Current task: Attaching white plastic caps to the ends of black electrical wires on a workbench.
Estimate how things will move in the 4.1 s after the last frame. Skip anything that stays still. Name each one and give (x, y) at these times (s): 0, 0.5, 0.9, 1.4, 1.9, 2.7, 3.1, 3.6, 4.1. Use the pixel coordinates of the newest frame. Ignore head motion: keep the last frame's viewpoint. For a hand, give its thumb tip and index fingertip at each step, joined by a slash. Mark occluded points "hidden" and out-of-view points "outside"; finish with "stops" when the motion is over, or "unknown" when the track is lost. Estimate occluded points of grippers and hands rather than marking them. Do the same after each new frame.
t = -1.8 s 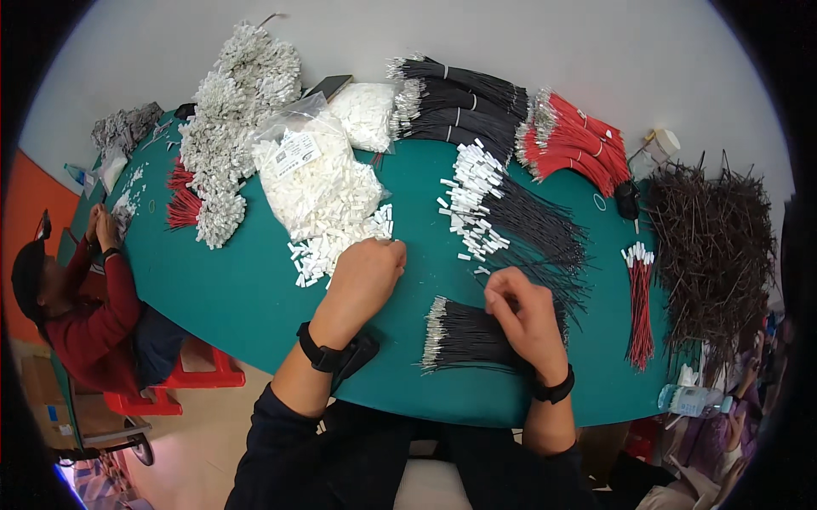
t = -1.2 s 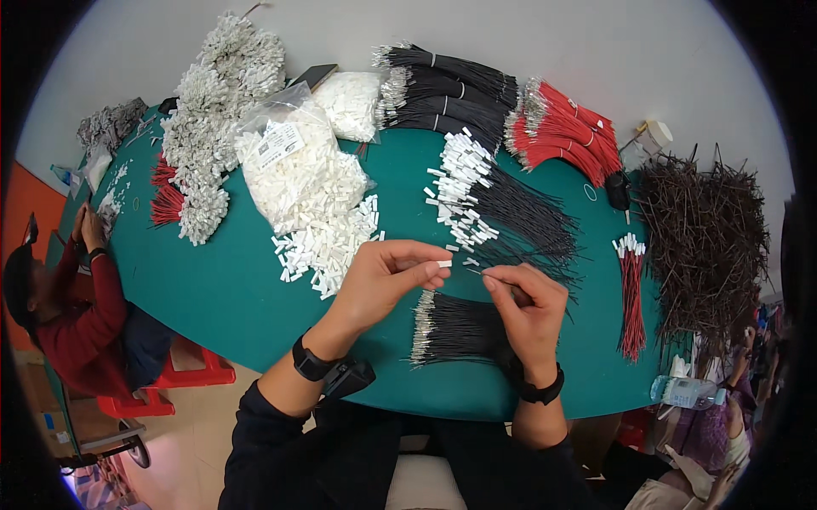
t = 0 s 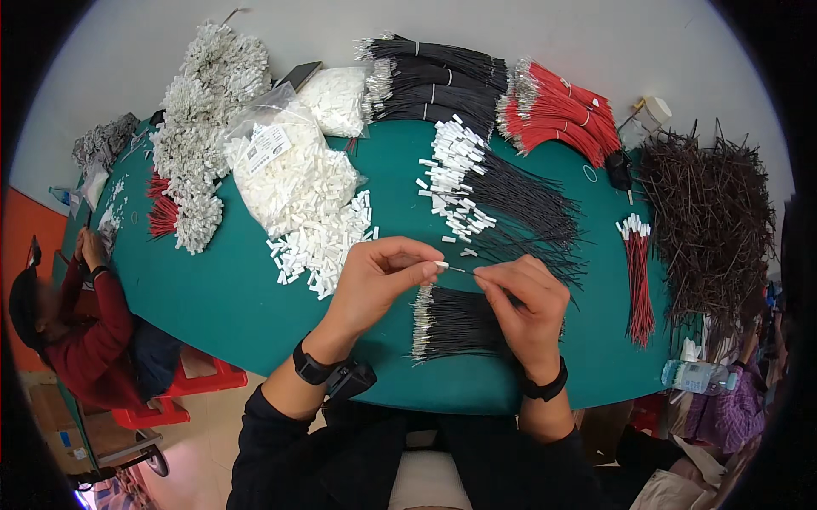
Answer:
white plastic cap: (442, 264) (438, 263) (438, 262) (440, 265) (443, 270) (448, 278) (458, 287) (454, 267) hidden
left hand: (433, 269)/(439, 256) (433, 272)/(434, 253) (432, 270)/(434, 252) (434, 272)/(435, 257) (436, 276)/(437, 263) (441, 284)/(443, 275) (453, 292)/(455, 283) (445, 261)/(446, 246) (436, 253)/(434, 223)

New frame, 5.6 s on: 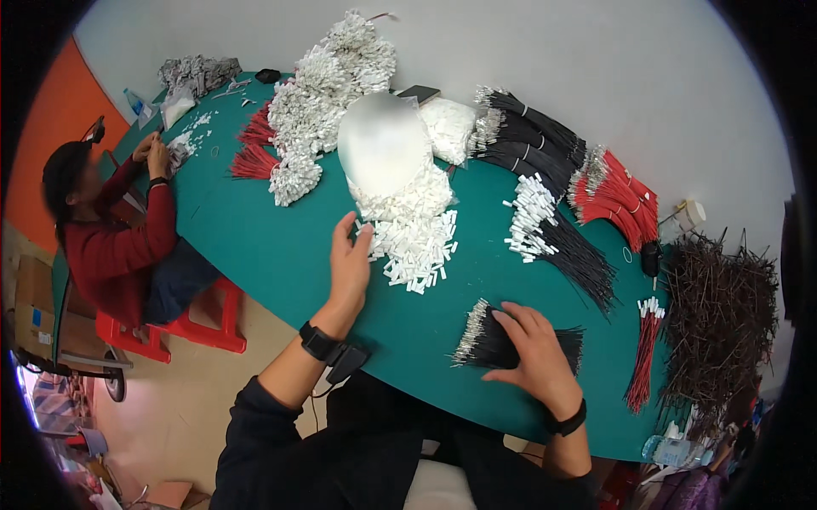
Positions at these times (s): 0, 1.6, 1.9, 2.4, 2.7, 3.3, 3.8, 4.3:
black wire: hidden hidden hidden hidden hidden hidden (510, 320) (549, 292)
pile of loose white caps: (414, 247) (435, 246) (448, 248) (441, 229) (447, 235) stops
left hand: (366, 226)/(353, 214) (384, 248)/(367, 224) (430, 256)/(411, 225) (468, 287)/(478, 276) (469, 288)/(471, 281) (468, 283)/(471, 275) (475, 273)/(476, 266) (506, 270)/(511, 265)
right hand: (490, 374)/(499, 319) (482, 374)/(489, 323) (481, 374)/(487, 324) (514, 338)/(525, 320) (493, 336)/(504, 322) (503, 329)/(508, 328) (509, 323)/(515, 320) (546, 295)/(549, 290)

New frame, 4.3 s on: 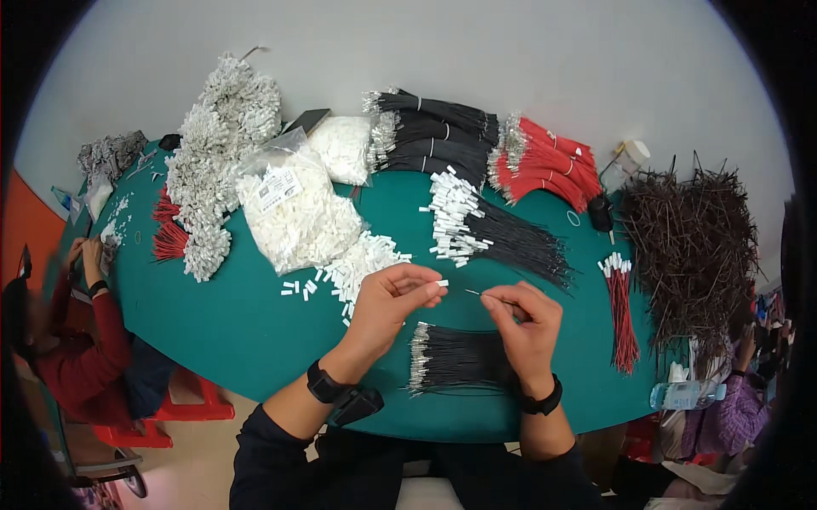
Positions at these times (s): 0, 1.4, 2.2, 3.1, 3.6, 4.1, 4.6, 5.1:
white plastic cap: (442, 283) (448, 304) (448, 311) (449, 312) (450, 312) (452, 313) (455, 317) (447, 310)
left hand: (435, 287)/(439, 278) (441, 306)/(445, 298) (443, 313)/(445, 305) unknown
right hand: (485, 301)/(487, 294) (481, 311)/(487, 309) (479, 314)/(484, 312) (480, 314)/(485, 315) (476, 317)/(483, 317) stops

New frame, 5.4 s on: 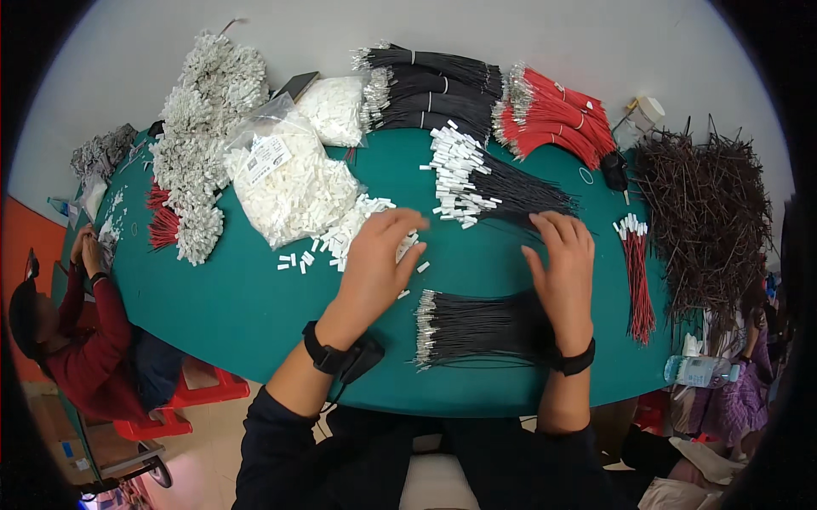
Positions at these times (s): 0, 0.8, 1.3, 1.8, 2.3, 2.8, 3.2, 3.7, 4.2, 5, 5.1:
white plastic cap: (423, 266) (440, 257) (444, 263) (449, 272) (452, 274) (456, 282) (463, 261) (470, 235) hidden hidden hidden
black wire: hidden (464, 308) (489, 279) (490, 280) (490, 280) (486, 284) (486, 291) (500, 247) hidden hidden hidden
white plastic cap: hidden hidden hidden hidden hidden hidden hidden hidden (427, 263) (445, 268) (445, 270)
black wire: hidden hidden hidden hidden hidden hidden hidden hidden (468, 306) (489, 275) (486, 277)
left hand: (423, 249)/(428, 222) (430, 264)/(430, 249) (435, 271)/(436, 256) (443, 281)/(441, 266) (443, 284)/(443, 270) (446, 290)/(449, 280) unknown
right hand: (529, 244)/(533, 230) (464, 308)/(468, 306) (488, 286)/(492, 273) (488, 285)/(492, 276) (489, 284)/(494, 275) (484, 286)/(488, 281) (481, 290)/(483, 285) (494, 276)/(497, 259) (470, 310)/(472, 305) (491, 281)/(494, 271) (487, 282)/(491, 272)

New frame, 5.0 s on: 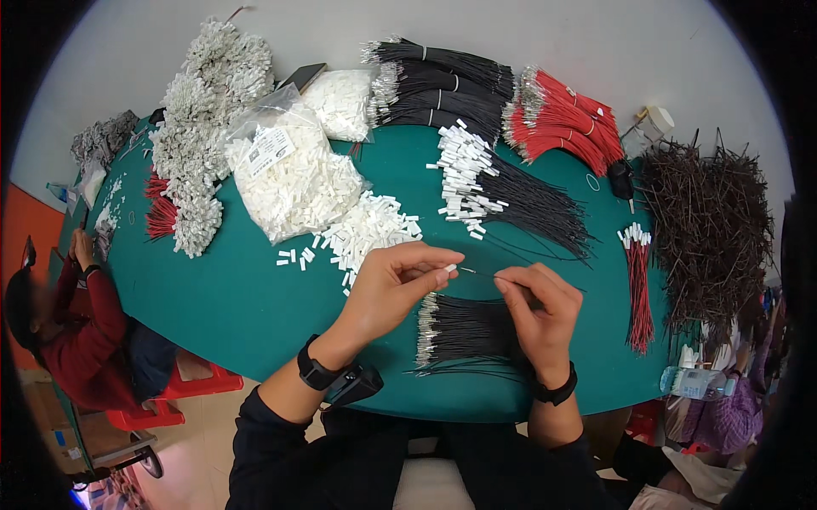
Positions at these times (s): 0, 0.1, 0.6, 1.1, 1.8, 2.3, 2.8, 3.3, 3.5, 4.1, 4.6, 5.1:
white plastic cap: (451, 268) (450, 270) (455, 275) (454, 272) (455, 272) (451, 272) (459, 282) (459, 283) (465, 240) (475, 233) hidden hidden
black wire: (495, 277) (492, 278) (494, 281) (493, 280) (493, 280) (491, 284) (490, 287) (489, 288) (503, 248) hidden hidden hidden
black wire: hidden hidden hidden hidden hidden hidden hidden hidden hidden hidden (465, 311) (471, 329)
left hand: (448, 275)/(459, 256) (447, 277)/(458, 258) (448, 279)/(453, 268) (448, 276)/(454, 265) (446, 278)/(450, 266) (447, 281)/(448, 264) (453, 288)/(454, 278) (451, 288)/(452, 278) (436, 256)/(437, 231) (412, 254)/(415, 246) (419, 249)/(419, 241) (434, 252)/(444, 247)

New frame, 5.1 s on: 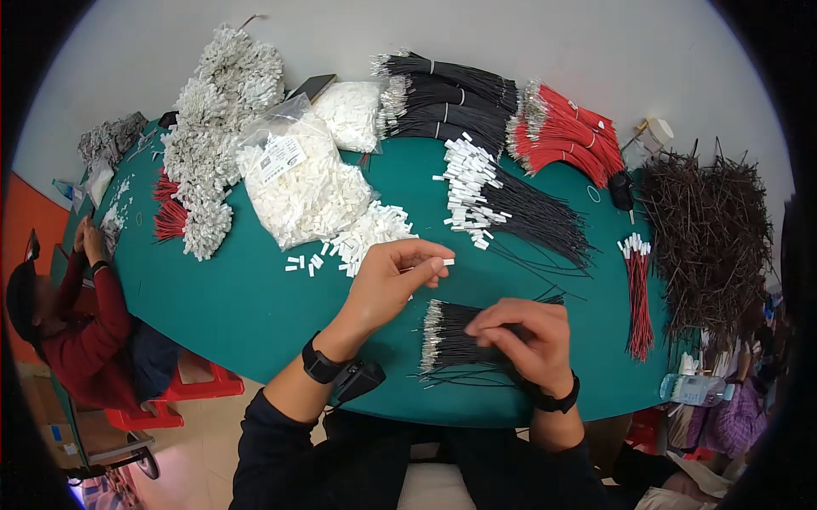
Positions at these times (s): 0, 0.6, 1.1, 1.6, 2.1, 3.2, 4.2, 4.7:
white plastic cap: (448, 261) (459, 278) (457, 280) (458, 282) (460, 288) (484, 244) hidden hidden
black wire: (475, 334) (495, 290) (496, 288) (493, 292) (491, 295) (515, 258) hidden hidden
black wire: hidden hidden hidden hidden hidden hidden (468, 331) (503, 281)
left hand: (440, 261)/(449, 256) (452, 279)/(459, 269) (452, 286)/(457, 272) (452, 290)/(456, 272) (454, 295)/(456, 283) (436, 273)/(438, 260) (421, 276)/(423, 268) (449, 279)/(457, 265)
right hand: (476, 335)/(477, 325) (497, 294)/(501, 286) (497, 293)/(502, 287) (492, 296)/(497, 289) (487, 297)/(492, 290) (515, 269)/(520, 250) (464, 334)/(467, 325) (505, 287)/(508, 278)

